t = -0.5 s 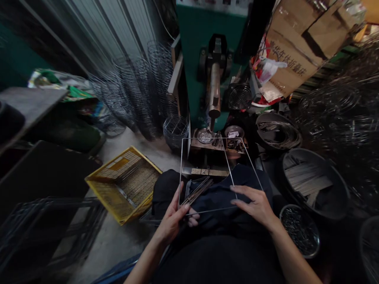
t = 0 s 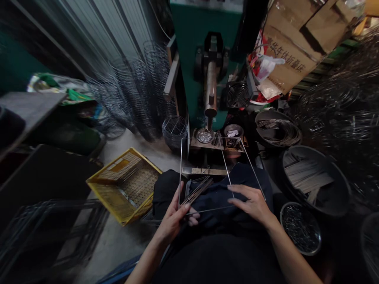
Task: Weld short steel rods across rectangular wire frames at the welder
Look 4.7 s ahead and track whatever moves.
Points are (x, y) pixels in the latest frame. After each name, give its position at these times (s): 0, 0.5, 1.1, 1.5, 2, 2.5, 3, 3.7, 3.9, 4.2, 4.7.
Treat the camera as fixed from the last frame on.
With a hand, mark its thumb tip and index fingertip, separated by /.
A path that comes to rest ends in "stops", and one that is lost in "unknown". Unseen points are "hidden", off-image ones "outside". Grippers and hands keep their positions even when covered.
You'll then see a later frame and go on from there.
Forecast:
rectangular wire frame: (218, 173) (221, 171) (216, 177) (216, 177) (217, 178) (215, 175) (215, 172) (207, 111) (204, 109) stops
short steel rod: (227, 169) (216, 169) (214, 175) (217, 172) (218, 173) (215, 170) (215, 168) (207, 111) (204, 109) stops
left hand: (190, 203)/(181, 185) (194, 204)/(185, 185) (187, 210)/(179, 190) (185, 218)/(176, 193) (184, 222)/(174, 195) (183, 217)/(174, 192) (183, 217)/(173, 192) (184, 134)/(176, 123) (182, 133)/(174, 122) stops
right hand: (231, 201)/(228, 190) (221, 202)/(217, 192) (226, 218)/(220, 200) (226, 222)/(218, 206) (226, 226)/(217, 213) (224, 221)/(215, 207) (223, 220)/(215, 206) (217, 137)/(216, 128) (216, 133)/(216, 124) (214, 131)/(214, 124) (214, 130)/(214, 125)

